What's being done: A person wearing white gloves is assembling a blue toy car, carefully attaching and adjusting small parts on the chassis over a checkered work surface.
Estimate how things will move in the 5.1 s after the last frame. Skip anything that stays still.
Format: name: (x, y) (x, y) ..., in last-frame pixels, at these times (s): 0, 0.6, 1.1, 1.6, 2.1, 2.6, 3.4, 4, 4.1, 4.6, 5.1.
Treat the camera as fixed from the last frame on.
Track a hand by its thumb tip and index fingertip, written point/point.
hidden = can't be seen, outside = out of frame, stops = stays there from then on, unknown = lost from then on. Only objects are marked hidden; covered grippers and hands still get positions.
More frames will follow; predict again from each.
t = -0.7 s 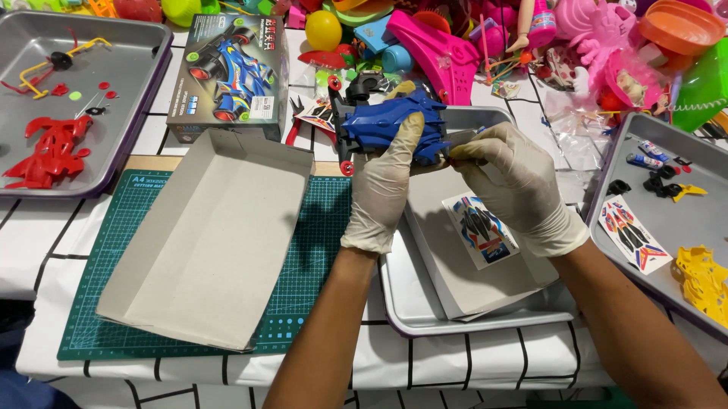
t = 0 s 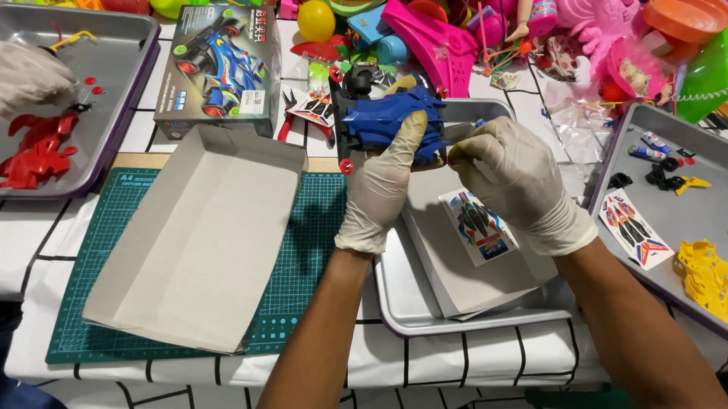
blue toy car: (389, 120) (388, 122) (388, 122) (375, 118) (383, 120) (388, 120) (401, 123) (405, 122) (408, 125) (417, 143) (471, 200)
left hand: (407, 128)/(403, 111) (406, 132)/(401, 121) (408, 126)/(403, 116) (406, 121)/(401, 113) (410, 119)/(405, 114) (411, 116)/(407, 113) (412, 115)/(409, 116) (450, 136)/(403, 98) (449, 142)/(409, 105) (452, 145)/(401, 118) (494, 199)/(451, 164)
right hand: (451, 154)/(457, 146) (450, 157)/(448, 147) (453, 159)/(450, 151) (482, 155)/(461, 143) (459, 156)/(456, 150) (452, 162)/(455, 155) (456, 168)/(452, 160) (453, 229)/(455, 184) (454, 226)/(453, 182) (484, 180)/(466, 158) (499, 127)/(496, 108)

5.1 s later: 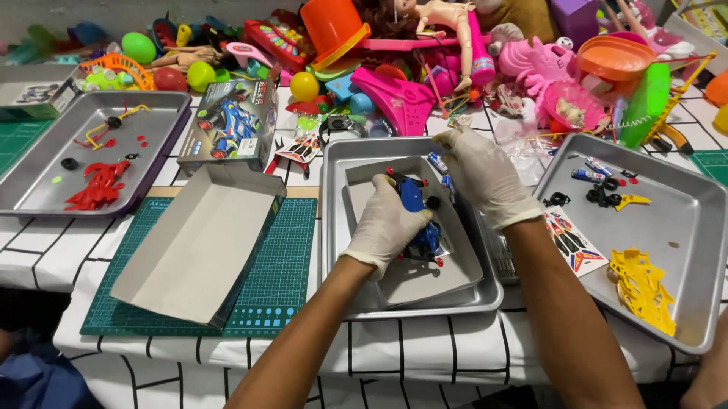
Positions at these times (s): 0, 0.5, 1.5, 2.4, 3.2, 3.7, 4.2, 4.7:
blue toy car: (414, 216) (410, 213) (394, 180) (398, 169) (402, 167) (404, 177) (415, 195) (409, 216)
left hand: (429, 214)/(398, 187) (418, 211)/(392, 188) (402, 181)/(376, 142) (405, 177)/(379, 131) (401, 179)/(363, 131) (412, 184)/(376, 145) (405, 187)/(389, 180) (277, 245)/(232, 212)
right hand: (445, 159)/(439, 143) (436, 207)/(442, 193) (408, 157)/(416, 141) (415, 150)/(426, 125) (417, 134)/(423, 127) (409, 147)/(414, 136) (407, 160)/(410, 149) (400, 186)/(407, 179)

